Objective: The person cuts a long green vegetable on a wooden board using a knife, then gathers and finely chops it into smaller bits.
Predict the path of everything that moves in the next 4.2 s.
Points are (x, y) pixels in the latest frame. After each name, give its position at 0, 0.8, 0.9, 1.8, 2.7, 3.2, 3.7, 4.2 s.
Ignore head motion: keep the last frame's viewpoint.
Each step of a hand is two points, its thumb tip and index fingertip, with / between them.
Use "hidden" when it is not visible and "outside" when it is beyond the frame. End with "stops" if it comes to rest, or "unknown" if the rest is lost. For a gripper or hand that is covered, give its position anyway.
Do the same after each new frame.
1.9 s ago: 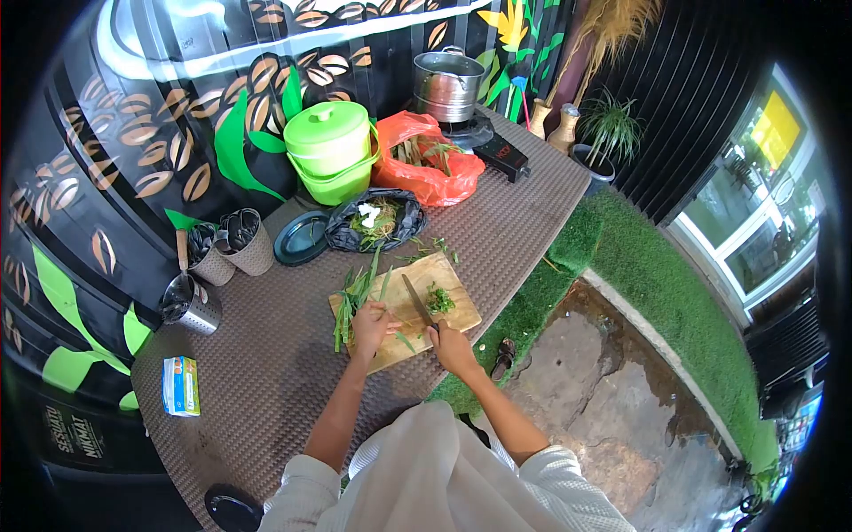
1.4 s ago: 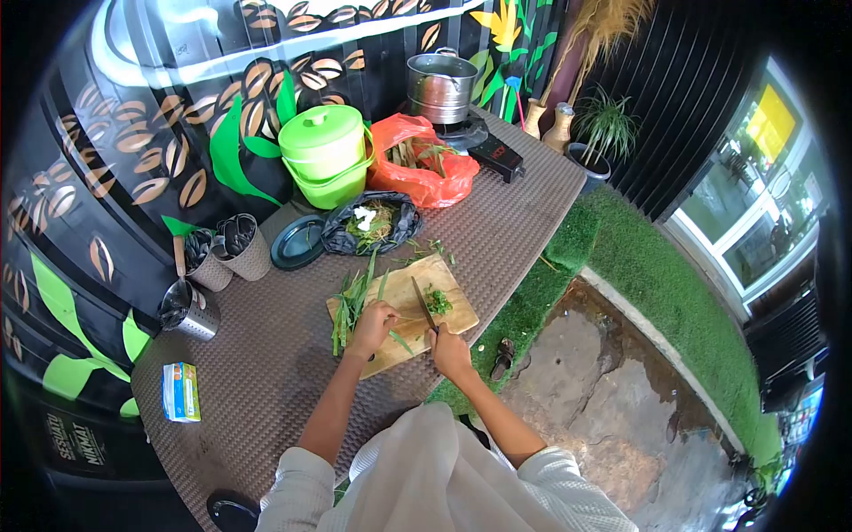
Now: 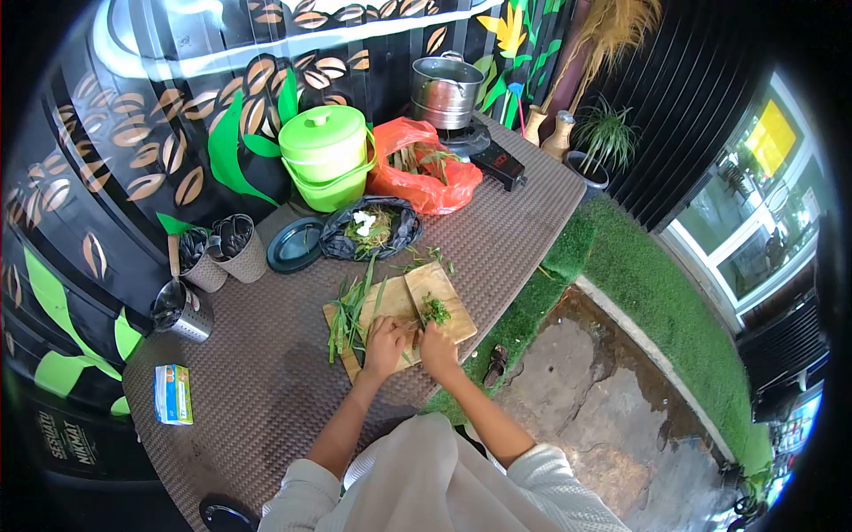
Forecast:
right hand: (419, 328)/(432, 328) (416, 329)/(427, 330) (417, 340)/(428, 343) (410, 331)/(425, 329) (407, 331)/(421, 330) (404, 338)/(417, 338) (425, 333)/(438, 332) (423, 338)/(435, 339)

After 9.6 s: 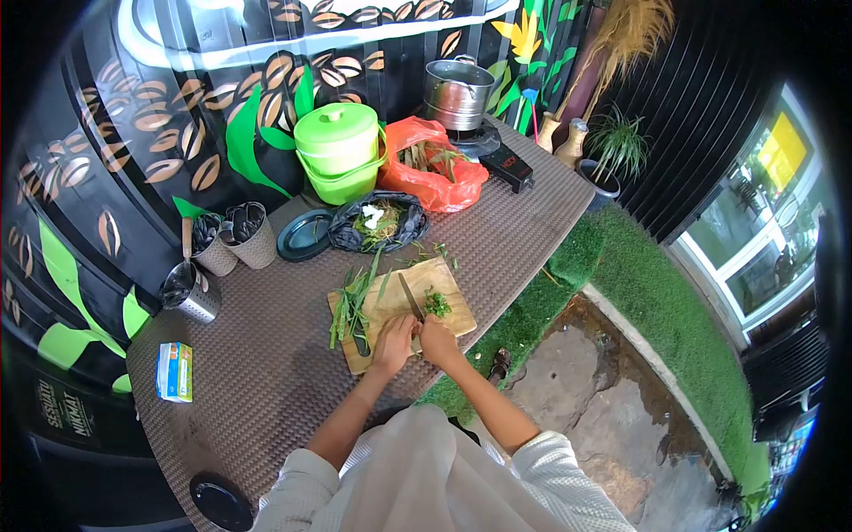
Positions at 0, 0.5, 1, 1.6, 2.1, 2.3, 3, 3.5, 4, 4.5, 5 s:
left hand: (412, 324)/(413, 323) (405, 319)/(403, 318) (405, 323)/(405, 322) (402, 325)/(400, 316) (401, 324)/(395, 316) (400, 325)/(394, 319) (389, 316)/(387, 311) (400, 331)/(396, 327) (405, 328)/(404, 325) stops

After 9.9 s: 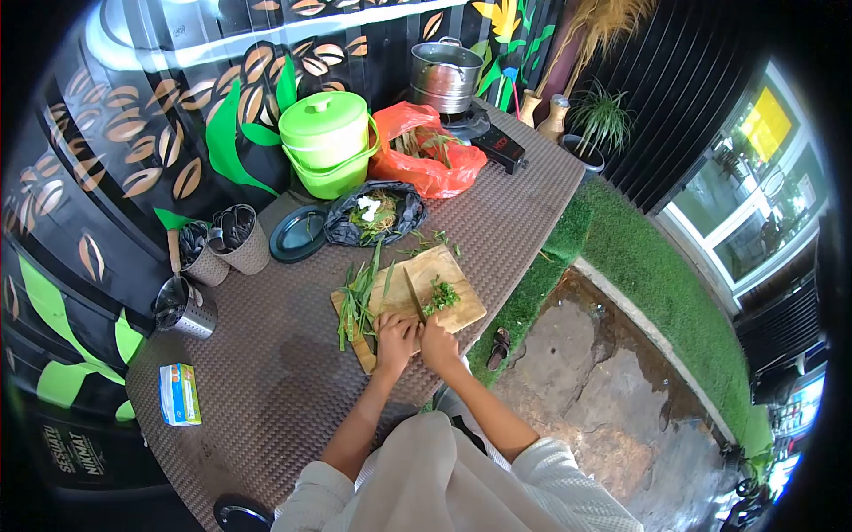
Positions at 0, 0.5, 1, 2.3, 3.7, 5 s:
kitchen knife: (417, 301) (415, 306) (425, 301) (419, 306) (415, 301) (425, 318)
right hand: (420, 324)/(432, 319) (417, 331)/(430, 329) (429, 322)/(443, 317) (421, 329)/(434, 327) (419, 327)/(431, 327) (433, 349)/(442, 338)

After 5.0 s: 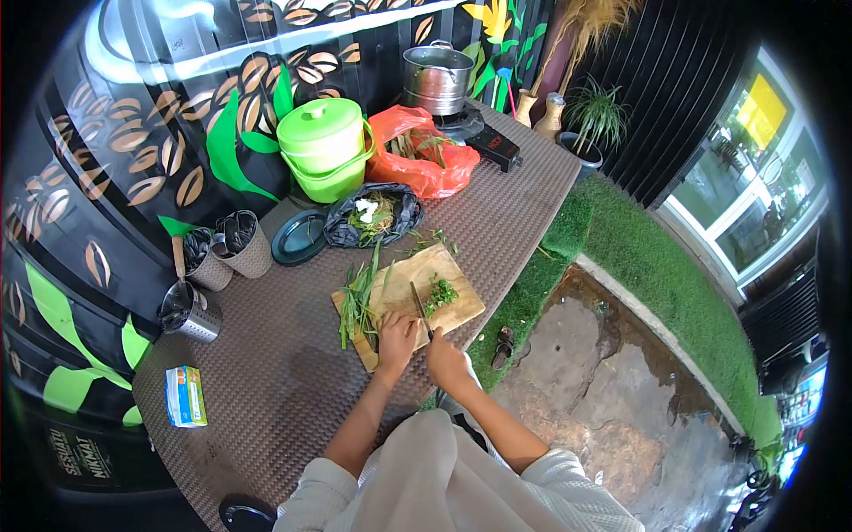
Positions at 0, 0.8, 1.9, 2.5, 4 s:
short green leaf strip: (386, 279) (386, 279) (386, 279) (386, 279) (405, 313)
right hand: (432, 345)/(441, 333) (424, 341)/(434, 320) (424, 336)/(433, 314) (422, 341)/(433, 330) (440, 331)/(449, 324)

